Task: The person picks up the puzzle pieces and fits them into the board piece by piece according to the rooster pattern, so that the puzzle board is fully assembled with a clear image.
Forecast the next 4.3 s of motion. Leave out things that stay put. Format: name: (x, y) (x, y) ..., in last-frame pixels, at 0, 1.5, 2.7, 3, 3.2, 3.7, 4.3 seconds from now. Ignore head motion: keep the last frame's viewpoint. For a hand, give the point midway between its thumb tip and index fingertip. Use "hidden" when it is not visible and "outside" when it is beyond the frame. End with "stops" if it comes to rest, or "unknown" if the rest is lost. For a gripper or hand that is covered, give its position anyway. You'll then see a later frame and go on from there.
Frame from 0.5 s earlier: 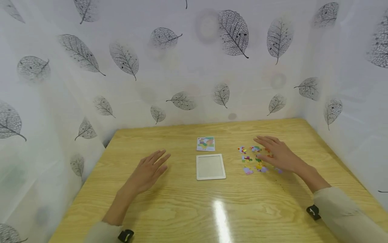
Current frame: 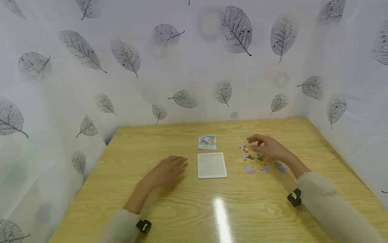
puzzle piece with red and yellow rooster head: (244, 148) (243, 149) (216, 158) (209, 160) (206, 161) (205, 160) (203, 159)
left hand: (185, 164) (199, 167) stops
right hand: (250, 145) (244, 149) (216, 157) (210, 160) (208, 159) stops

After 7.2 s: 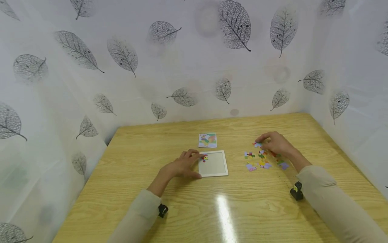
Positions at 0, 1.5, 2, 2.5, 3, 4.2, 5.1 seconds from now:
light blue and lilac puzzle piece: (258, 144) (251, 145) (236, 151) (220, 156) (213, 157) stops
right hand: (258, 145) (251, 145) (237, 151) (222, 156) (215, 157) (211, 157) (226, 147)

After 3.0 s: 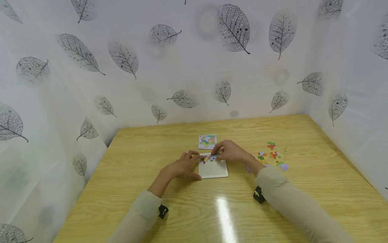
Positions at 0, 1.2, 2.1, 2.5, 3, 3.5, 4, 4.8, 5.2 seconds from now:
green and orange-red corner puzzle piece: (272, 145) (272, 145) (272, 145) (272, 145) (272, 145) (272, 145) (272, 145) (253, 145) (238, 150)
right hand: (214, 158) (211, 159) (226, 148) (241, 146) (261, 142) (271, 145) (271, 146) (253, 145) (238, 149)

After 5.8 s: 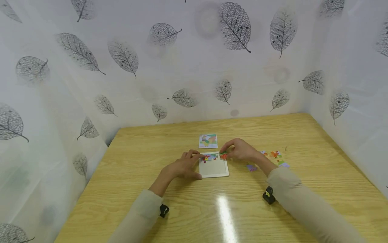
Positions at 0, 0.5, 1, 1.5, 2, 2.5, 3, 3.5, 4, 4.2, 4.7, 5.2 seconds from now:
lilac, maroon and green puzzle piece: (250, 155) (250, 155) (250, 155) (250, 155) (250, 155) (250, 155) (250, 155) (249, 155) (248, 154) (248, 154) (242, 154) (225, 155)
right hand: (223, 156) (220, 157) (220, 157) (220, 157) (223, 154) (237, 149) (248, 152) (248, 156) (247, 156) (247, 156) (242, 154) (225, 157)

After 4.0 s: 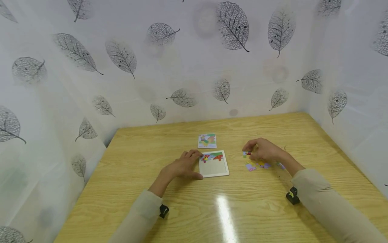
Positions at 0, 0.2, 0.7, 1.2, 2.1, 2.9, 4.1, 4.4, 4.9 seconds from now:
lilac, maroon and green puzzle piece: (247, 154) (247, 154) (241, 153) (224, 155) (206, 164) stops
right hand: (246, 155) (246, 155) (241, 154) (224, 157) (206, 164) (206, 164) (210, 160) (222, 153) (241, 149)

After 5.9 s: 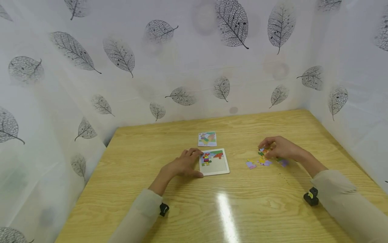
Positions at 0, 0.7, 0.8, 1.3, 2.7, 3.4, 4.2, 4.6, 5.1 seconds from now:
green, orange and white puzzle piece: (263, 152) (262, 152) (261, 151) (250, 150) (214, 162) stops
right hand: (262, 153) (262, 153) (261, 152) (251, 151) (215, 162) (213, 163) (214, 163) (214, 163) (220, 155)

